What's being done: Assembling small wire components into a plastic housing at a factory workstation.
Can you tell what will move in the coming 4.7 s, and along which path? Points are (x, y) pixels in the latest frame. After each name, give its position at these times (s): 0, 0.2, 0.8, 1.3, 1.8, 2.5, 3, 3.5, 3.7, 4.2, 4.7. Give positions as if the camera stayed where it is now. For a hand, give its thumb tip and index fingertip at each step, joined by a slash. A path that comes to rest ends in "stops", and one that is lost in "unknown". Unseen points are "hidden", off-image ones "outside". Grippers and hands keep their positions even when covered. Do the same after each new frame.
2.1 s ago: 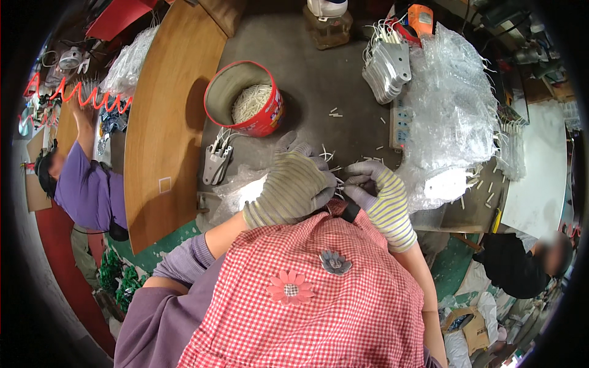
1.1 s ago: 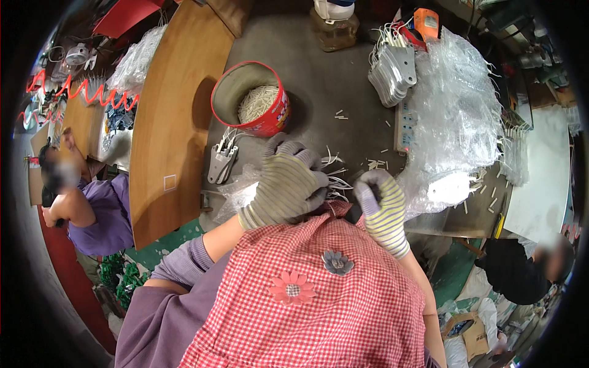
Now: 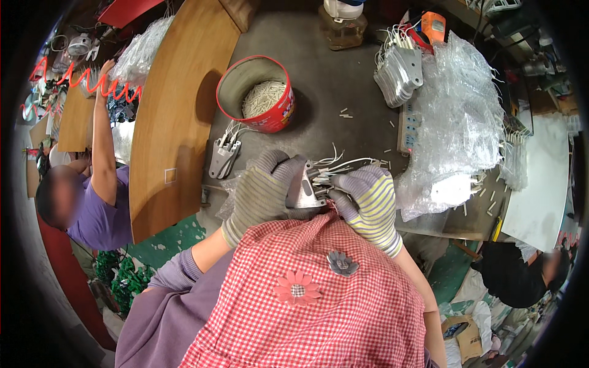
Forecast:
triangular metal bracket with wires: (305, 191) (308, 193) (323, 200) hidden hidden hidden hidden (271, 195) (281, 198) (253, 197) (253, 197)
blue and yellow screwdriver: hidden hidden hidden hidden hidden hidden (366, 195) (366, 195) (366, 193) (364, 190) (347, 190)
left hand: (312, 203)/(300, 159) (308, 197)/(305, 163) (309, 196)/(312, 164) (340, 169)/(356, 154) (403, 212)/(423, 205) (421, 229)/(449, 217) (402, 208)/(430, 170) (269, 209)/(258, 164) (282, 210)/(268, 167) (323, 193)/(320, 168) (336, 193)/(335, 182)
right hand: (333, 194)/(339, 183) (332, 198)/(337, 186) (341, 208)/(343, 199) (359, 206)/(365, 199) (366, 219)/(371, 216) unknown

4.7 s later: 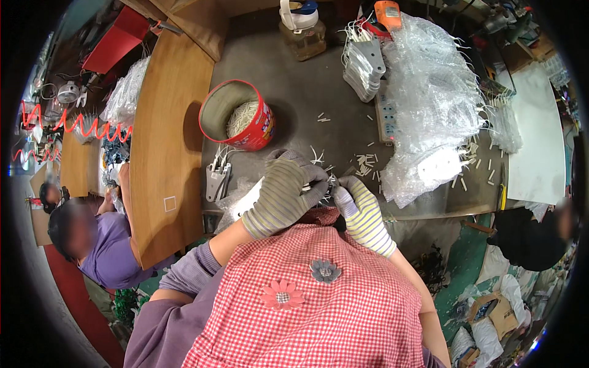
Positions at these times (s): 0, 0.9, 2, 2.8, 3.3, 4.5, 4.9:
triangular metal bracket with wires: (248, 201) (272, 199) (220, 163) (210, 179) stops
triangular metal bracket with wires: hidden hidden (263, 189) (263, 189) (263, 189) (283, 191) (283, 198)
blue and yellow screwdriver: (335, 187) (354, 180) hidden hidden hidden hidden hidden
left hand: (323, 191)/(321, 181) (280, 219)/(261, 174) (240, 168)/(224, 147) (335, 190)/(334, 181) (339, 186)/(336, 178) (296, 211)/(277, 170) (295, 214)/(279, 169)
right hand: (338, 190)/(337, 188) (354, 191)/(360, 177) (359, 155)/(362, 151) (350, 181)/(352, 176) (360, 180)/(366, 156) (319, 190)/(316, 173) (319, 197)/(313, 184)

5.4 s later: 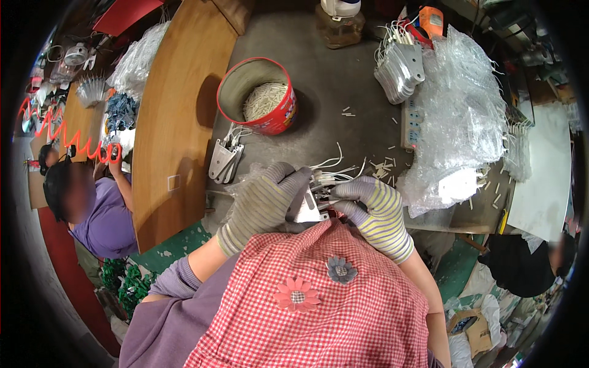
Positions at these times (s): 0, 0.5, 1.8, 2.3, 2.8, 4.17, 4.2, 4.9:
triangular metal bracket with wires: (306, 207) (220, 152) (220, 159) (220, 159) (220, 159) (220, 159) (220, 159) hidden
triangular metal bracket with wires: hidden (281, 190) (281, 190) (281, 190) (281, 190) (295, 212) (295, 213) (223, 155)
left hand: (304, 223)/(304, 169) (233, 153)/(211, 141) (351, 198)/(352, 187) (352, 195)/(350, 185) (353, 194)/(351, 185) (300, 227)/(300, 180) (298, 226)/(302, 183) (235, 156)/(213, 144)
right hand: (340, 206)/(341, 193) (396, 168)/(400, 153) (366, 193)/(369, 185) (375, 182)/(380, 176) (376, 189)/(383, 169) (338, 212)/(334, 191) (337, 216)/(331, 197) (389, 166)/(391, 155)

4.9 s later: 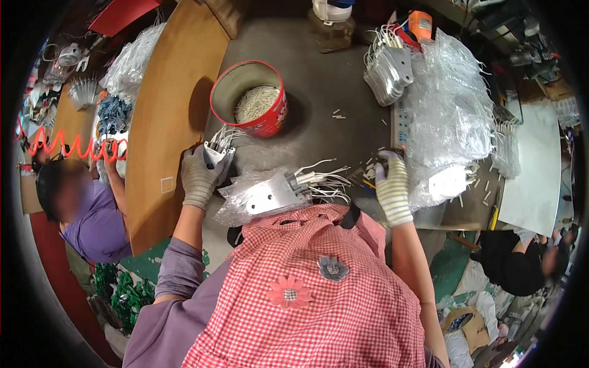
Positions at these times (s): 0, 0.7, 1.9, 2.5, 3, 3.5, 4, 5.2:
left hand: (226, 159)/(205, 147) (317, 189)/(314, 182) (333, 198)/(333, 190) (334, 194)/(337, 186) (333, 195)/(334, 189) (332, 198)/(333, 190) (336, 197)/(333, 191) (328, 200)/(326, 190)
right hand: (379, 166)/(380, 155) (366, 160)/(370, 159) (358, 193)/(360, 184) (362, 191)/(369, 168) (359, 192)/(361, 176) (359, 192)/(361, 175) (360, 193)/(362, 181) (350, 196)/(348, 178)

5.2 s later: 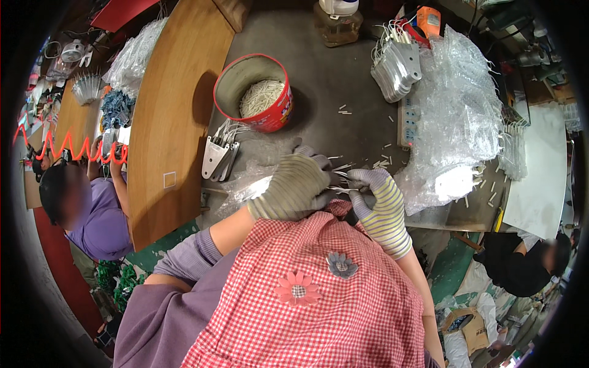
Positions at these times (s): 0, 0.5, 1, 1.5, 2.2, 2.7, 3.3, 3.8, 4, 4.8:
triangular metal bracket with wires: (259, 188) (259, 188) (291, 190) (304, 197) (310, 210) (309, 206) (262, 186) (262, 186) (262, 186) (287, 178)
blue and yellow screwdriver: hidden hidden hidden hidden hidden hidden hidden (349, 183) (344, 184) (371, 179)
left hand: (331, 197)/(330, 186) (316, 195)/(319, 178) (303, 202)/(287, 158) (312, 212)/(297, 162) (314, 226)/(313, 171) (309, 221)/(318, 171) (322, 198)/(321, 179) (335, 187)/(335, 179) (339, 189)/(334, 183) (298, 201)/(286, 152)
right hand: (354, 193)/(352, 175) (341, 191)/(340, 173) (327, 191)/(328, 179) (328, 191)/(333, 173) (337, 208)/(335, 185) (337, 205)/(337, 184) (366, 184)/(370, 175) (351, 187)/(350, 181) (345, 186)/(346, 181) (368, 187)/(379, 171)

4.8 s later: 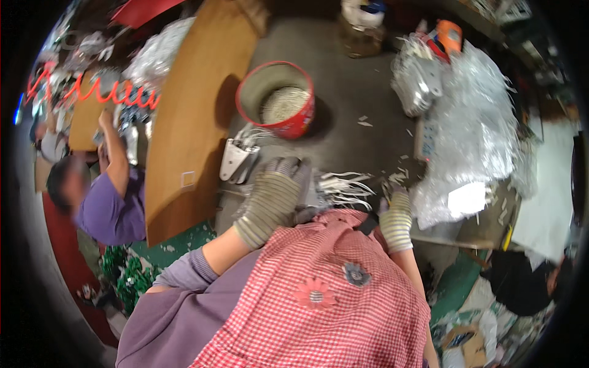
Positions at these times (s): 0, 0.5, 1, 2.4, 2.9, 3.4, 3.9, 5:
stack of metal brackets with white wires: (239, 161) (237, 158) (242, 159) (246, 154) (362, 134) (350, 130) (353, 127) hidden
triangular metal bracket with wires: (306, 187) (224, 152) hidden hidden hidden hidden hidden hidden
left hand: (314, 209)/(305, 161) (240, 157)/(219, 143) (235, 146)/(232, 150) (257, 177)/(227, 137) (363, 158)/(363, 111) (345, 150)/(363, 123) (346, 146)/(362, 109) (304, 190)/(290, 153)
right hand: (382, 199)/(394, 184) (387, 203)/(397, 183) (391, 199)/(398, 181) (378, 179)/(383, 159) (355, 159)/(378, 123) (351, 148)/(366, 120) (348, 153)/(376, 111) unknown

